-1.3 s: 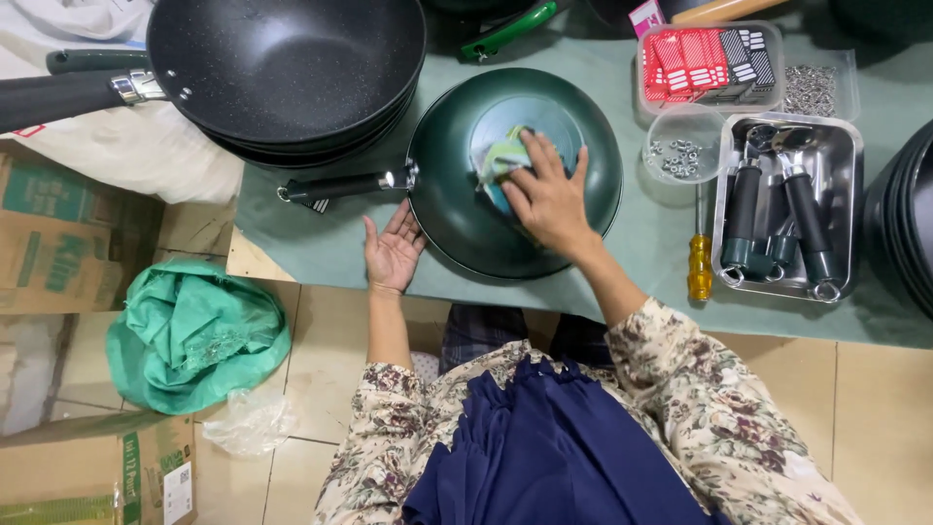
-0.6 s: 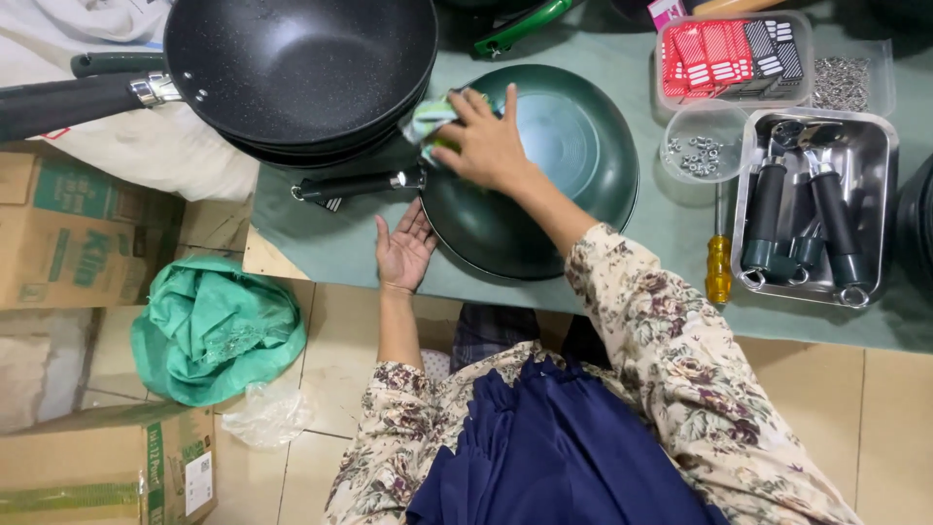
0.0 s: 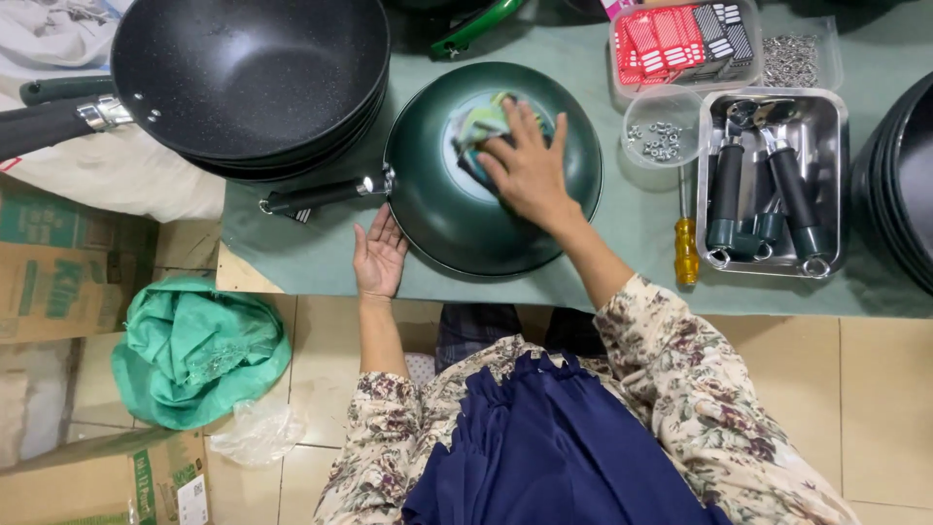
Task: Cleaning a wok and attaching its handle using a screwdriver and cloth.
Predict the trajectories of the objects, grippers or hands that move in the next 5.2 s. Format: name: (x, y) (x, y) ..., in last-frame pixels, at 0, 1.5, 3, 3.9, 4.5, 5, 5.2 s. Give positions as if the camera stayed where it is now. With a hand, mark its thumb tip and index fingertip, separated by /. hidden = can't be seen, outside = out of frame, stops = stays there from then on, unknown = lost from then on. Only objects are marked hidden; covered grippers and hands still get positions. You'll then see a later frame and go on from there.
green wok with black handle: (493, 168) (512, 176) (490, 178) stops
green patterned wiping cloth: (485, 134) (520, 67) (432, 105) (446, 128) (513, 194) (467, 90) (475, 119)
left hand: (356, 223)/(388, 207) (555, 104)/(538, 80) (453, 128)/(436, 105) (468, 164)/(452, 135) (543, 245)/(542, 213) (494, 116)/(475, 85) (505, 155)/(487, 121)
right hand: (481, 155)/(484, 147) (593, 192)/(581, 175) (515, 160)/(514, 138) (523, 155)/(519, 126) (539, 153)/(537, 115) (532, 155)/(525, 127) (526, 158)/(524, 128)

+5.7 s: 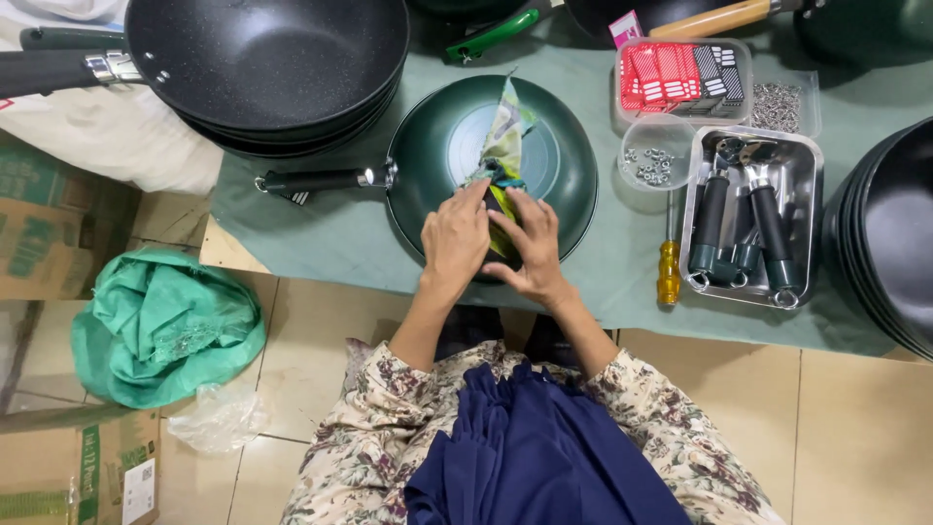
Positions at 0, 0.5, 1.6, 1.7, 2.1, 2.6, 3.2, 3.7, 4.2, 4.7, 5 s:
green wok with black handle: (491, 175) (491, 175) (491, 177) (493, 178) (490, 181) (482, 180) (484, 180) (490, 182) (476, 190) (467, 194) (490, 190)
green patterned wiping cloth: (500, 172) (491, 197) (545, 172) (553, 208) (564, 136) (467, 105) (519, 180) (545, 107) (523, 109) (384, 184) (445, 81)
left hand: (483, 208)/(490, 181) (475, 222)/(478, 184) (456, 193)/(443, 165) (461, 192)/(444, 162) (460, 195)/(442, 164) (415, 185)/(395, 157) (403, 212)/(394, 189) (369, 176)/(377, 173) (340, 182)/(367, 204) (319, 229)/(366, 229) (329, 240)/(367, 238)
right hand: (476, 270)/(488, 212) (510, 231)/(516, 209) (506, 184)/(507, 163) (519, 224)/(523, 201) (543, 141)/(549, 121) (412, 124)/(415, 114) (480, 198)/(477, 175) (543, 88)/(541, 80) (519, 93)/(518, 84) (345, 243)/(337, 219) (362, 142)/(368, 110)

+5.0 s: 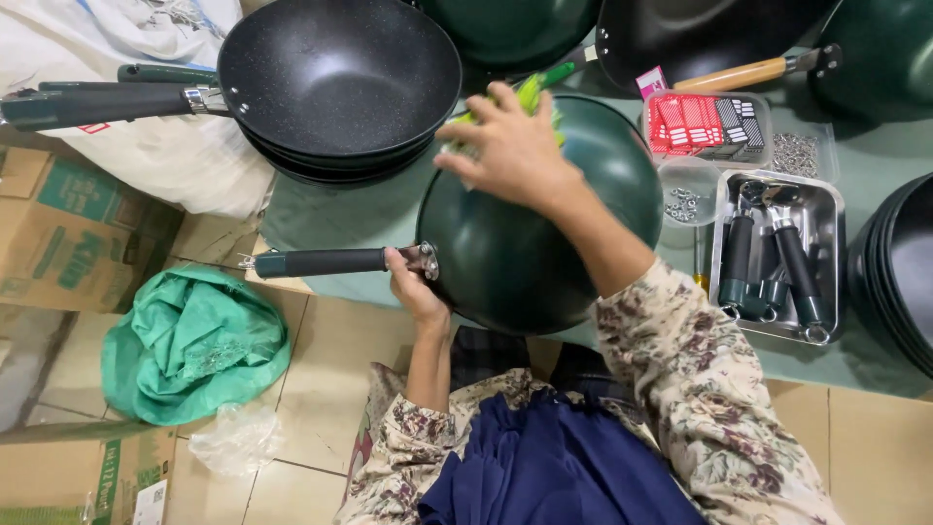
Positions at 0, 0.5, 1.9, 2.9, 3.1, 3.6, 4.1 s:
green wok with black handle: (539, 214) (557, 201) (548, 226) stops
green patterned wiping cloth: (513, 114) (683, 142) (574, 196) (419, 202) (421, 215) (353, 230) (502, 298)
left hand: (388, 254)/(421, 255) (390, 232)/(420, 230) (406, 230)/(431, 219) (405, 224)/(424, 207) (378, 230)/(396, 209) (299, 263)/(336, 229) (324, 237)/(349, 214)
right hand: (436, 164)/(440, 137) (679, 105)/(672, 125) (550, 195)/(542, 159) (414, 196)/(412, 163) (420, 196)/(409, 188) (316, 248)/(296, 229) (515, 288)/(491, 265)

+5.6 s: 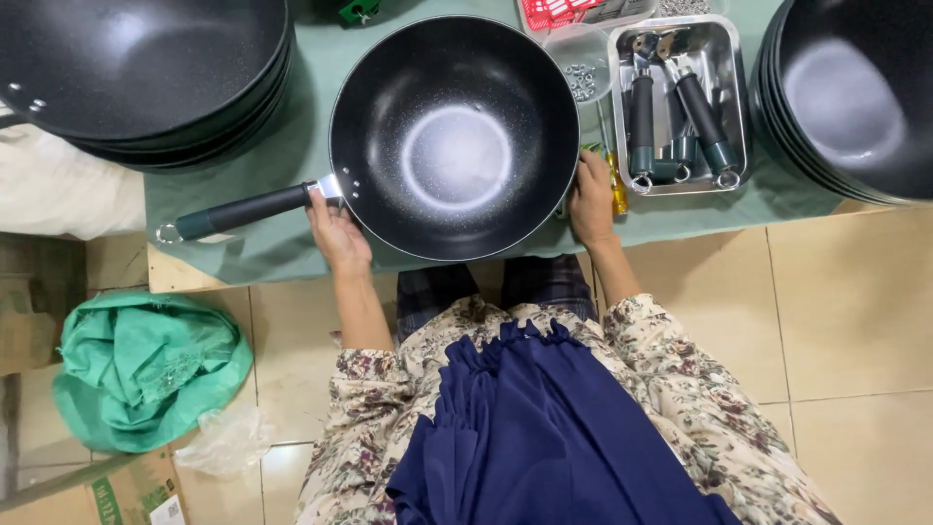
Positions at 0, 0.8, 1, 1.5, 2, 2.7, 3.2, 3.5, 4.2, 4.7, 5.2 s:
green wok with black handle: (455, 139) (480, 157) (455, 140) outside (175, 10) (174, 21) (153, 45) stops
green wok without handle: (867, 88) (867, 88) (867, 88) (867, 88) (867, 88) (867, 88) (867, 88) (867, 88) (852, 88) (865, 85) (902, 35)
left hand: (309, 189)/(308, 184) (286, 247)/(280, 239) (225, 254)/(217, 244) outside outside outside outside outside (809, 115)/(774, 77) (812, 106)/(778, 68) (814, 68)/(768, 30)
right hand: (574, 171)/(569, 159) (556, 178)/(562, 161) (530, 169)/(530, 157) outside outside outside outside outside outside outside outside

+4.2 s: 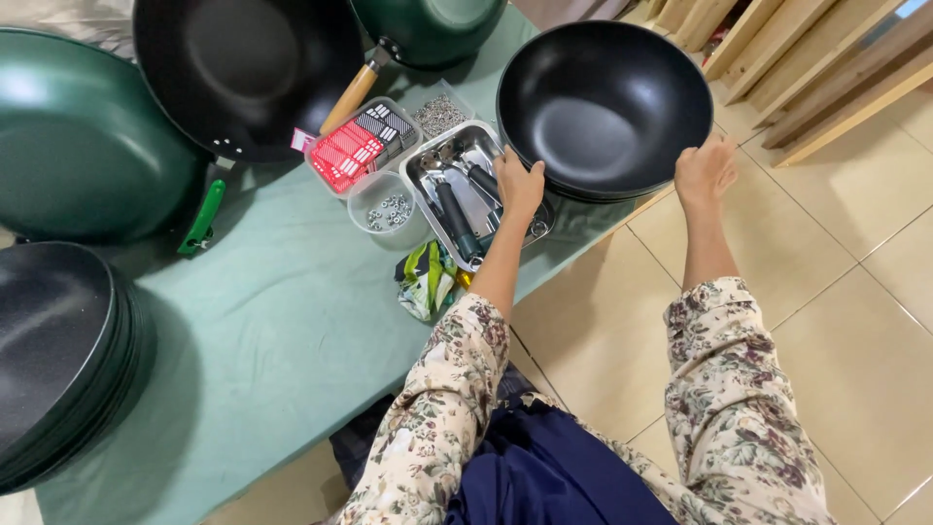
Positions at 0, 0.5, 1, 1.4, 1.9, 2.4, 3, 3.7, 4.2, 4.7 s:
green wok without handle: (605, 106) (607, 104) (581, 80) (427, 134) (297, 236) (269, 310) (280, 316) (299, 280) (290, 285) (268, 281)
left hand: (539, 162)/(504, 148) (533, 158)/(501, 142) (494, 147)/(462, 132) (369, 234)/(337, 215) (381, 338)/(357, 302) (270, 402)/(296, 408) (165, 399)/(189, 387) (192, 340)/(216, 331) (241, 367)/(245, 367) (253, 375)/(244, 371)
right hand: (697, 151)/(704, 145) (700, 146)/(713, 135) (693, 126)/(706, 112) (526, 134)/(531, 118) (328, 190)/(314, 177) (148, 254)/(157, 238) (385, 284)/(379, 278) (366, 358)/(367, 347) (360, 335)/(363, 350) (410, 306)/(399, 263)

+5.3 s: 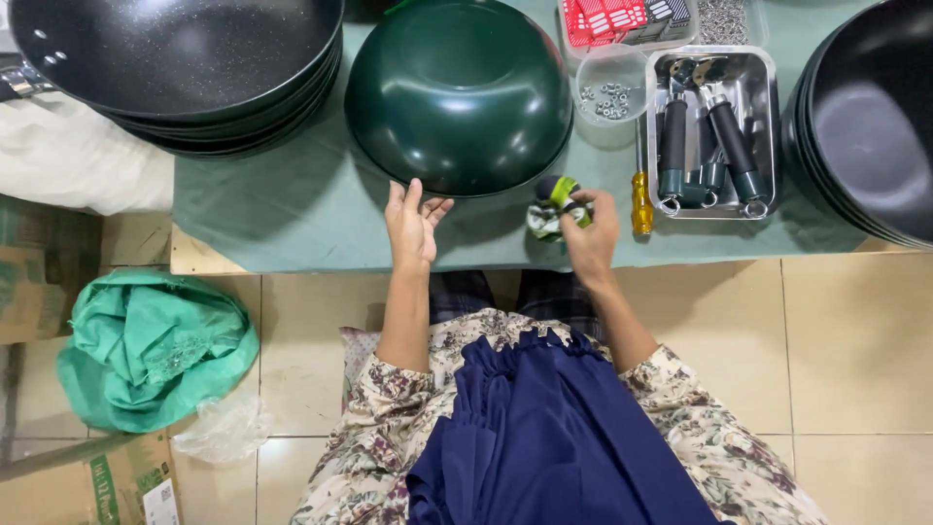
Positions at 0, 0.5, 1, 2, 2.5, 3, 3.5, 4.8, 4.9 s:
green patterned wiping cloth: (558, 209) (472, 220) (473, 229) stops
green wok without handle: (458, 98) (461, 109) (467, 117) stops
black and green wok handle: (672, 141) (672, 141) (672, 141) (679, 137) (638, 142) (467, 120) (444, 113) (428, 94) (429, 94)
left hand: (414, 181)/(405, 169) (422, 198)/(409, 189) (446, 204)/(402, 206) (669, 151)/(674, 136) (651, 156)/(634, 124) (479, 127)/(457, 95) (419, 120)/(439, 93) (464, 114)/(470, 75) (478, 102)/(473, 66)
right hand: (569, 217)/(576, 196) (478, 210)/(487, 189) (501, 235)/(507, 216) (673, 151)/(687, 135) (619, 187)/(655, 155) (445, 180)/(473, 126) (487, 84)/(481, 47) (500, 53)/(498, 57) (510, 47)/(506, 52)

